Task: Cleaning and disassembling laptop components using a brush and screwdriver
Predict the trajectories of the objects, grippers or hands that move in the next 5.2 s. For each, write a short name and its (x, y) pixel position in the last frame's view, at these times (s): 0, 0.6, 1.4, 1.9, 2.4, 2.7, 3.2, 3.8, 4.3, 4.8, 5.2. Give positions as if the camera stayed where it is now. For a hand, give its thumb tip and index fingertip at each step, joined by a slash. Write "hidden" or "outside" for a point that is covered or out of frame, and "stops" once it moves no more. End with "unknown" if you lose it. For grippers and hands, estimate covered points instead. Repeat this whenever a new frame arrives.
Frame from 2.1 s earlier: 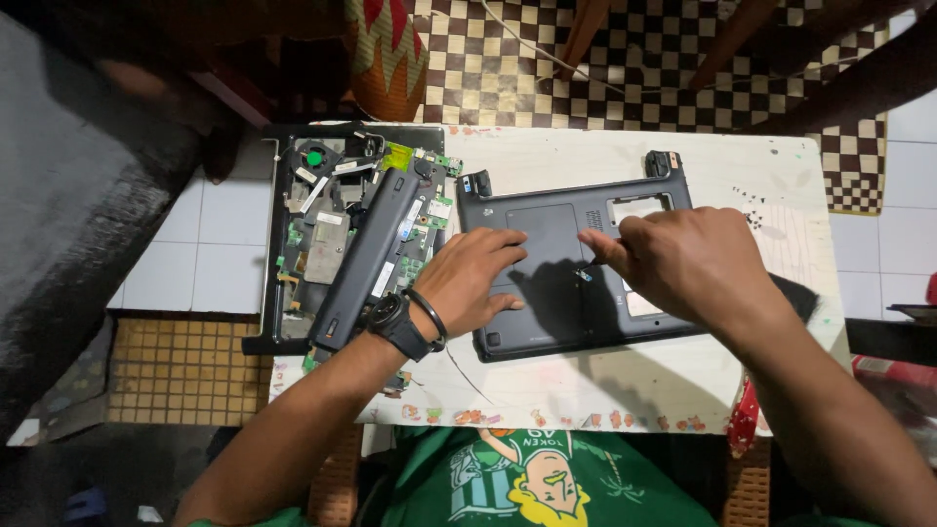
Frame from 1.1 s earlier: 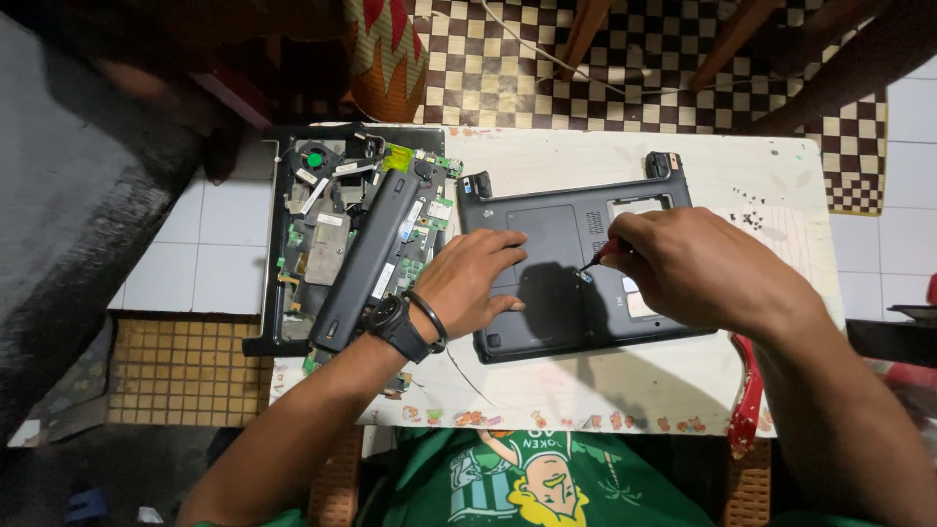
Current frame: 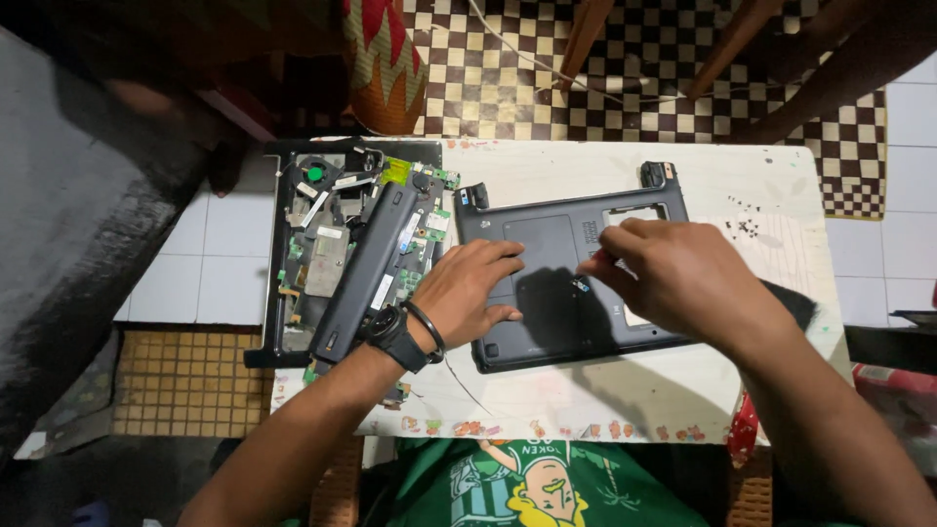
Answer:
red-handled screwdriver: (602, 259) (598, 267) (596, 266) (585, 266) (532, 276) (527, 275) (533, 272) hidden hidden hidden hidden
right hand: (584, 269)/(619, 268) (610, 268)/(605, 271) (605, 266)/(605, 265) (601, 279)/(590, 260) (542, 279)/(552, 281) (538, 281)/(547, 283) (547, 272)/(554, 276) (534, 281)/(542, 288) (538, 285)/(543, 286) (538, 277)/(539, 280) (539, 274)/(540, 273)

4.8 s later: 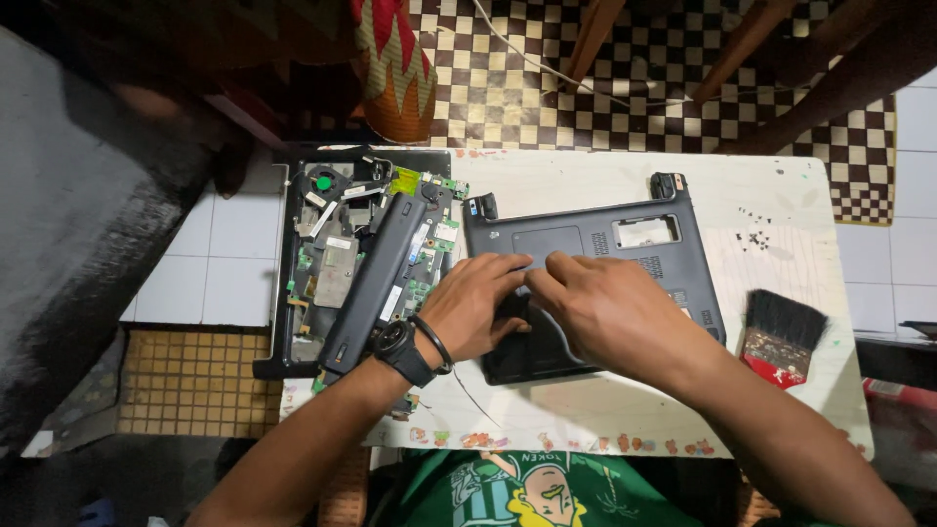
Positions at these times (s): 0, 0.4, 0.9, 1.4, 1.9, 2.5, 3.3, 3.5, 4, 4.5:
red-handled screwdriver: hidden hidden hidden hidden (547, 292) (858, 244) (717, 320) (714, 331) (721, 349) (739, 358)
black laptop bottom case: (593, 290) (593, 290) (593, 290) (593, 290) (593, 290) (594, 288) (586, 297) (586, 303) (588, 312) (587, 313)
left hand: (530, 326)/(530, 280) (529, 328)/(528, 279) (527, 328)/(530, 281) (529, 328)/(531, 279) (526, 329)/(529, 278) (560, 379)/(544, 300) (537, 391)/(548, 319) (535, 393)/(547, 322) (545, 395)/(542, 323) (408, 284)/(358, 244)
right hand: (547, 295)/(548, 297) (547, 292)/(548, 290) (543, 295)/(545, 294) (557, 294)/(553, 288) (571, 295)/(570, 295) (874, 249)/(886, 233) (691, 316)/(712, 315) (688, 330)/(721, 347) (689, 351)/(723, 362) (708, 351)/(721, 342)

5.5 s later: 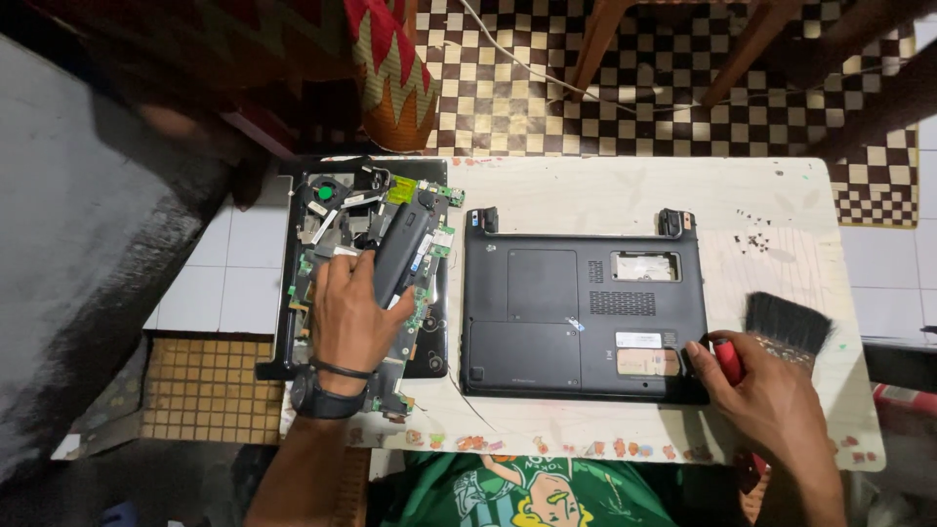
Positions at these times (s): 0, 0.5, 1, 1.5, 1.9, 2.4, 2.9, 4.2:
red-handled screwdriver: (728, 360) (723, 359) (722, 361) (722, 362) (718, 362) (718, 383) (684, 397) (704, 372)
long black laptop battery: (382, 278) (395, 269) (534, 182) (586, 179) (577, 186) stops
left hand: (410, 290)/(368, 254) (423, 278)/(408, 242) (554, 216)/(534, 187) (608, 192)/(588, 192) (587, 217)/(575, 182) (579, 220)/(577, 181) (583, 217)/(580, 181) (368, 274)/(352, 251)
right hand: (696, 357)/(713, 349) (692, 357)/(707, 349) (688, 358)/(707, 346) (688, 357)/(709, 346) (684, 359)/(709, 347) (693, 378)/(691, 339) (661, 402)/(650, 339) (675, 370)/(684, 324)

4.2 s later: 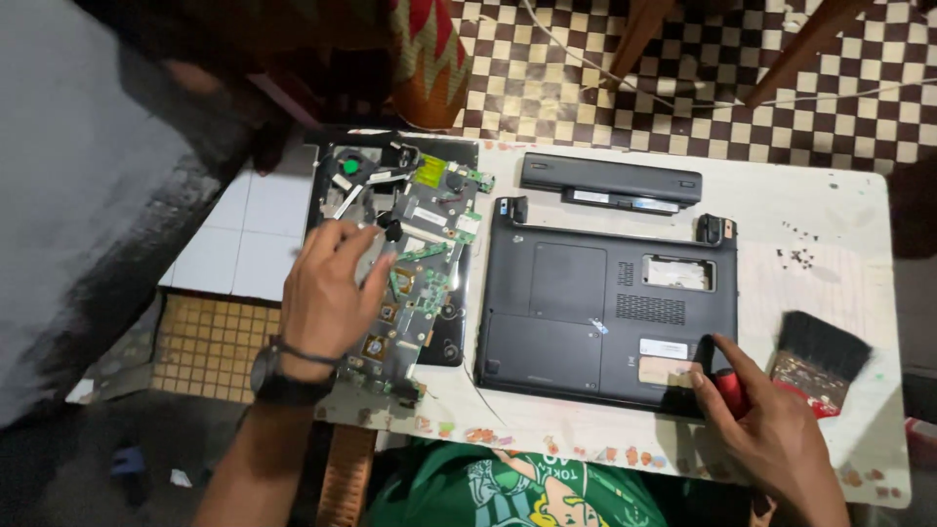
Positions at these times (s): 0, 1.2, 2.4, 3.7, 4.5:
small rectangular cover plate: hidden (364, 257) (510, 270) (678, 356) (677, 348)
left hand: (391, 258)/(376, 232) (386, 278)/(337, 254) (479, 291)/(489, 280) (656, 370)/(660, 365) (648, 368)/(653, 363)
right hand: (700, 385)/(713, 338) (699, 375)/(718, 336) (694, 395)/(705, 349) (686, 370)/(685, 373) (681, 369)/(685, 380)

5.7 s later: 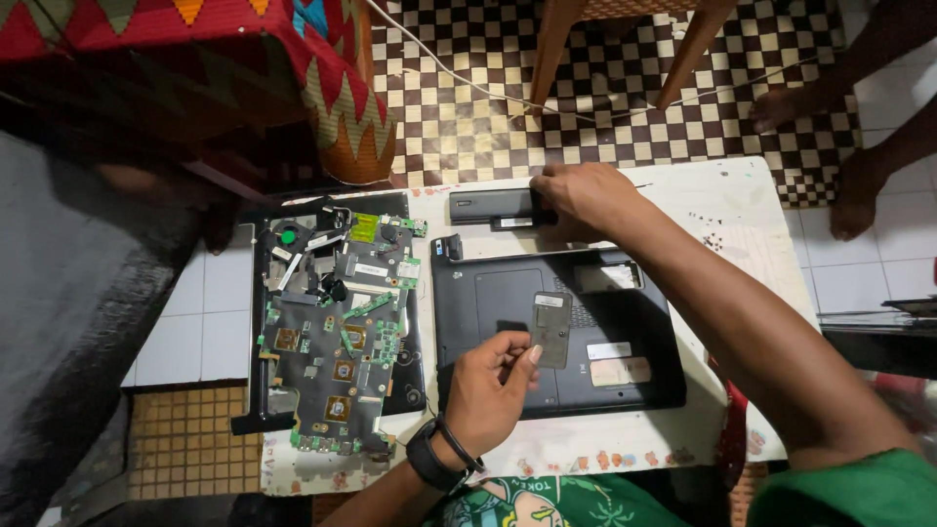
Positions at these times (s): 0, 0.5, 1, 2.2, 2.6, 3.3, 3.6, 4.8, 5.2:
red-handled screwdriver: hidden hidden (726, 148) (727, 165) (735, 164) (634, 345) (720, 329) hidden hidden
long black laptop battery: (530, 205) (612, 165) (699, 161) (699, 178) stops
small rectangular cover plate: (550, 329) (546, 329) (549, 334) (548, 333) (540, 329) (574, 338) (685, 296) (626, 291) (613, 280)
left hand: (536, 352)/(539, 353) (532, 351)/(535, 349) (537, 356)/(539, 354) (533, 356)/(534, 354) (526, 353)/(529, 348) (557, 361)/(564, 350) (550, 352)/(553, 341) (598, 306)/(595, 286) (588, 297)/(591, 288)
right hand: (556, 191)/(541, 182) (638, 202)/(617, 154) (713, 195)/(713, 156) (718, 210)/(705, 157) (705, 188)/(721, 132) (589, 350)/(594, 333) (698, 317)/(705, 291) (633, 315)/(621, 301) (647, 302)/(637, 287)

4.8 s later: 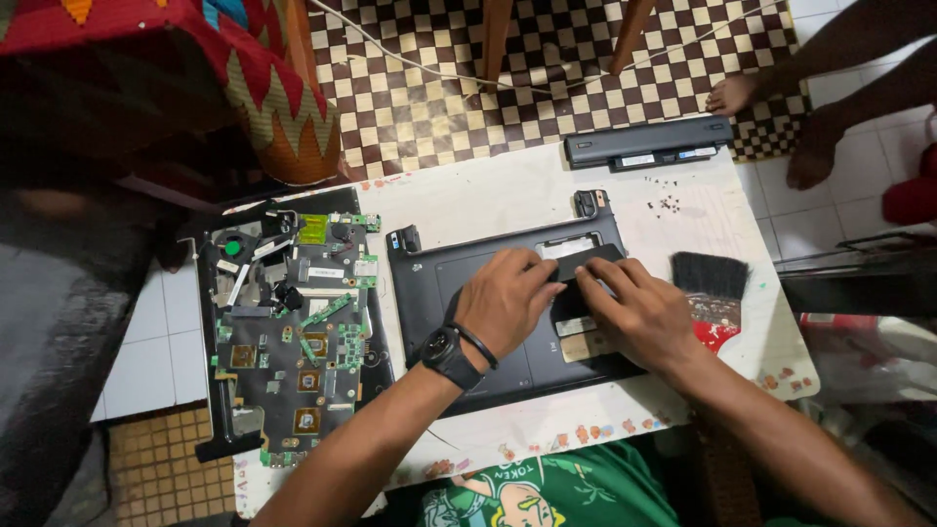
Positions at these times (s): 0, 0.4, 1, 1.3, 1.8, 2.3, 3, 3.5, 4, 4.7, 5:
small rectangular cover plate: (586, 268) (572, 258) (570, 248) stops
left hand: (559, 285)/(555, 266) (548, 277)/(551, 268) (544, 267)/(547, 256) (538, 270)/(545, 259) (548, 273)/(543, 256) stops
right hand: (594, 291)/(581, 278) (606, 276)/(595, 263) (606, 267)/(598, 257) (603, 268)/(596, 258) (601, 272)/(594, 261) (602, 269)/(594, 258) (601, 275)/(594, 255) (601, 274)/(592, 258) (606, 282)/(589, 256) stops

